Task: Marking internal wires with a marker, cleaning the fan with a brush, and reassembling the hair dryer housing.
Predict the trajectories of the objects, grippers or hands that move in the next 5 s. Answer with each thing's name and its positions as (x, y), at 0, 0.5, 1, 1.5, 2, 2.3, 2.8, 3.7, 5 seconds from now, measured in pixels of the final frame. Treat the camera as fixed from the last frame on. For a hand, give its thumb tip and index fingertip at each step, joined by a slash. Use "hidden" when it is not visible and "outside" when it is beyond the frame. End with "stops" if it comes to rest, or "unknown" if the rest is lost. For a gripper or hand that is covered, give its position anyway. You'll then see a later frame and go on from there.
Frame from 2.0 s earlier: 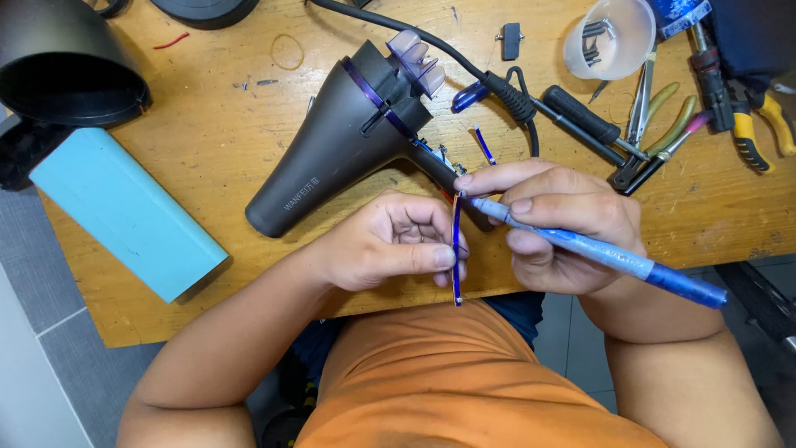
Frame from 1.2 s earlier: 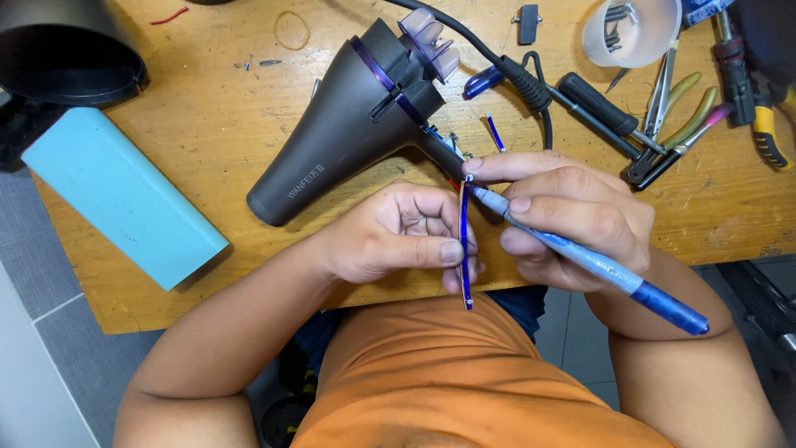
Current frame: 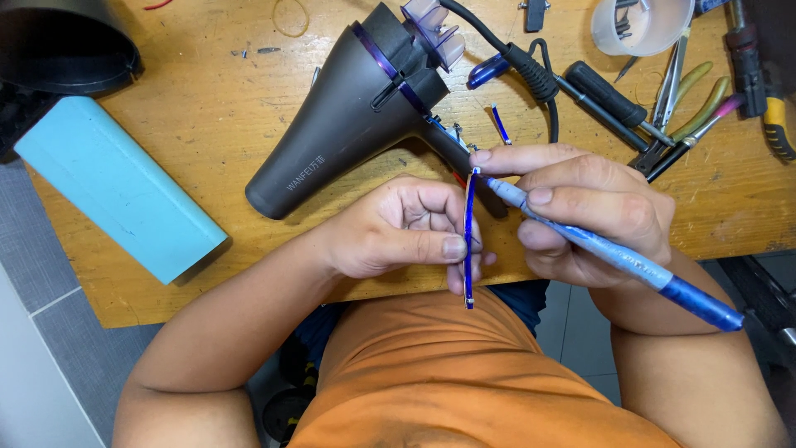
blue marker pen: (609, 253) (609, 256) (609, 257) (597, 257) (655, 228) (651, 231) (656, 235) (650, 242) (646, 242)
right hand: (531, 234)/(539, 206) (528, 234)/(536, 204) (529, 238)/(538, 208) (517, 239)/(528, 209) (570, 226)/(555, 194) (566, 226)/(555, 196) (567, 229)/(562, 199) (555, 231)/(560, 201) (555, 230)/(560, 198)

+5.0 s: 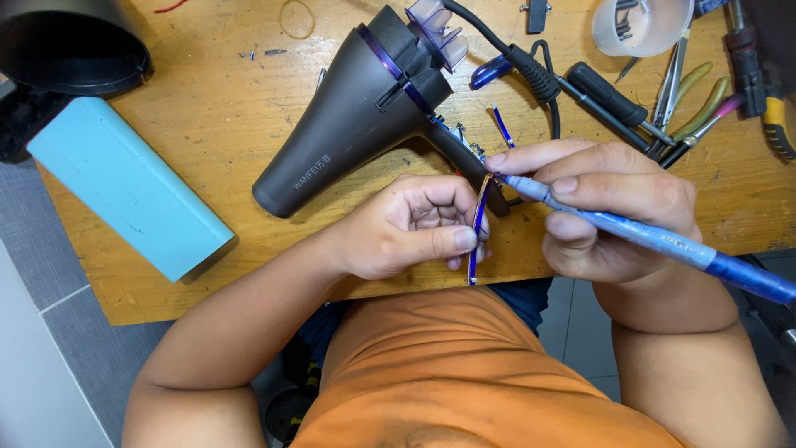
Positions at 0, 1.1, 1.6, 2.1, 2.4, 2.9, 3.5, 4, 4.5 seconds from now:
blue marker pen: (647, 235) (652, 157) (556, 194) (554, 190) (593, 209) (544, 252) (761, 147) (655, 213) (642, 224)
thin purple and gold trim strip: (478, 229) (474, 232) (459, 217) (453, 218) (452, 232) stops
purple and gold trim strip with center tab: (504, 129) (504, 129) (504, 129) (506, 139) (534, 143) (454, 172) (425, 153) (399, 150) (400, 163)
left hand: (472, 240)/(477, 237) (457, 244)/(455, 246) (438, 220)/(445, 220) (432, 219)/(439, 217) (441, 219)/(437, 214) (454, 184)/(477, 167) (417, 160)/(447, 153) (393, 154)/(414, 135) (391, 167)/(415, 156)
right hand: (557, 225)/(562, 194) (617, 110)/(616, 110) (523, 174)/(544, 167) (528, 165)/(539, 165) (546, 172)/(580, 184) (472, 237)/(528, 234) (709, 155)/(682, 68) (564, 211)/(550, 183) (539, 230)/(524, 198)

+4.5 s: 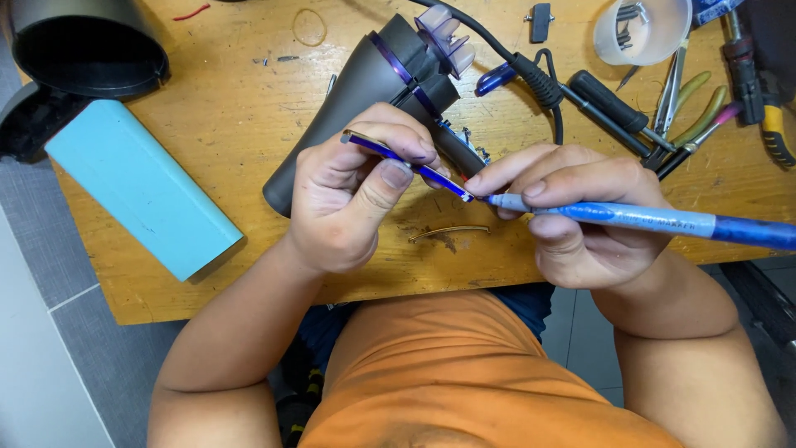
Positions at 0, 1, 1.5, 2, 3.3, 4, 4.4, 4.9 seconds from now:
blue marker pen: (644, 219) (611, 257) (603, 261) (615, 259) (628, 219) (645, 227) (637, 234) (632, 240)
purple and gold trim strip with center tab: (408, 164) (410, 156) (410, 150) (414, 153) (466, 217) (475, 229) stops
left hand: (401, 165)/(424, 155) (401, 158)/(424, 152) (399, 154)/(420, 145) (405, 157)/(425, 148) (457, 209)/(471, 205) (467, 223)/(481, 216) stops
right hand: (544, 226)/(529, 196) (516, 230)/(523, 205) (513, 230)/(519, 206) (527, 231)/(527, 205) (544, 206)/(539, 173) (551, 212)/(551, 186) (546, 223)/(551, 190) (541, 226)/(543, 193)

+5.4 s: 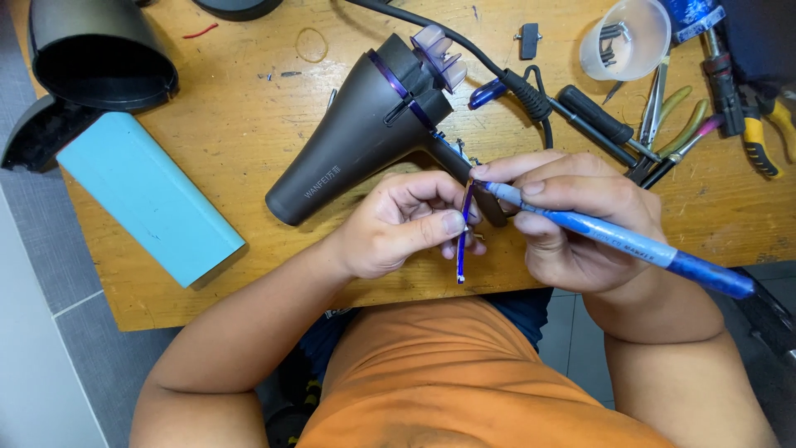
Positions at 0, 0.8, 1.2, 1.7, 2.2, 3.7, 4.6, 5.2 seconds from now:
blue marker pen: (613, 236) (610, 236) (610, 241) (612, 238) (616, 234) (575, 250) stops
right hand: (529, 221)/(532, 195) (531, 224)/(532, 195) (528, 231)/(526, 202) (530, 227)/(529, 201) (535, 229)/(536, 199) (502, 220)/(508, 200) stops

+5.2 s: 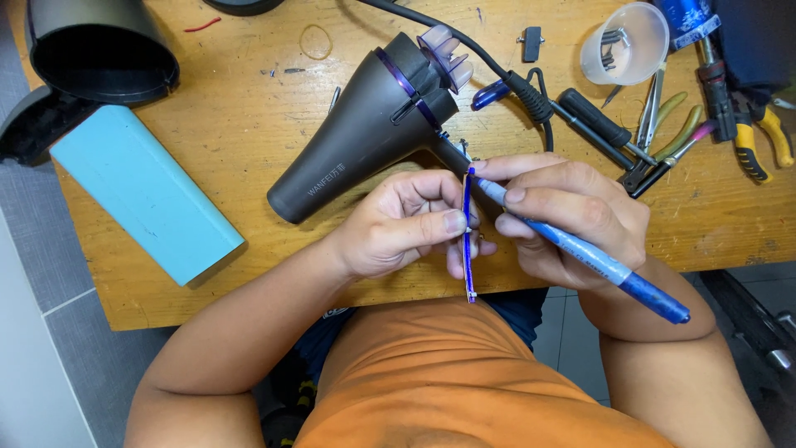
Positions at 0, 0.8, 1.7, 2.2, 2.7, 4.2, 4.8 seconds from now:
blue marker pen: (581, 249) (587, 246) outside outside hidden (577, 231) (617, 281)
purple and gold trim strip with center tab: (468, 230) (466, 230) (476, 247) (473, 245) (464, 227) (469, 269) (469, 269)
blue marker cap: (490, 95) (490, 95) (490, 95) (490, 95) (490, 95) (522, 206) (477, 180)
left hand: (459, 223)/(463, 224) (457, 225)/(463, 223) (484, 223)/(474, 229) (481, 217)/(476, 221) (463, 188)/(462, 191) (485, 223)/(493, 188) (460, 168)/(474, 154)
right hand: (510, 219)/(513, 197) (518, 225)/(516, 199) outside outside unknown

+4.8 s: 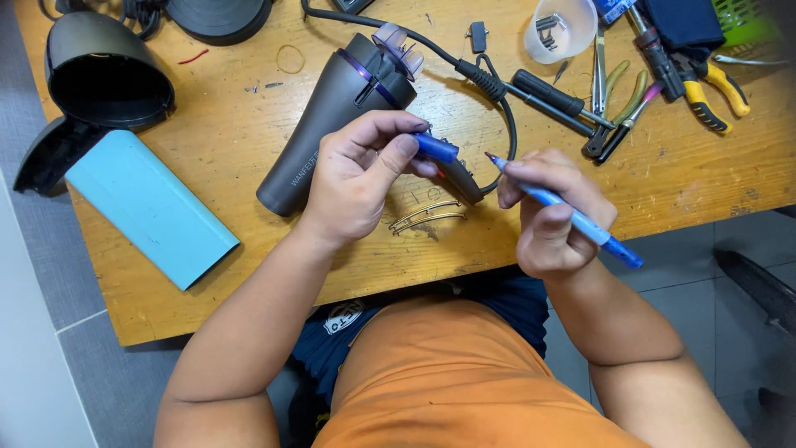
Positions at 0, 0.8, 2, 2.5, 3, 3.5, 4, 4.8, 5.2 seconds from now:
blue marker pen: (566, 212) (524, 180) (495, 73) stops
purple and gold trim strip with center tab: (424, 209) (424, 209) (383, 230) (438, 111) (418, 122) (405, 116) (433, 61) (441, 74) (420, 92)
blue marker cap: (434, 148) (462, 129) (489, 62) stops
dark gray hair dryer: (331, 124) (331, 124) (344, 120) (332, 120) (332, 120) (332, 120) (342, 116) (346, 111) (345, 124)
left hand: (416, 138)/(428, 126) (420, 161)/(424, 128) (365, 168)/(320, 67) (384, 161)/(351, 104) (412, 165)/(393, 160) (382, 153)/(375, 149) (382, 163)/(307, 72) (361, 144)/(313, 76) (362, 160)/(315, 85)
right hand: (568, 214)/(510, 162) (493, 170)/(461, 133) (413, 220)/(389, 215) (438, 102)/(423, 82) (428, 121)/(428, 105) (428, 126)/(429, 92) (488, 49)/(487, 42) (496, 61)/(495, 70) (470, 78)/(468, 81)

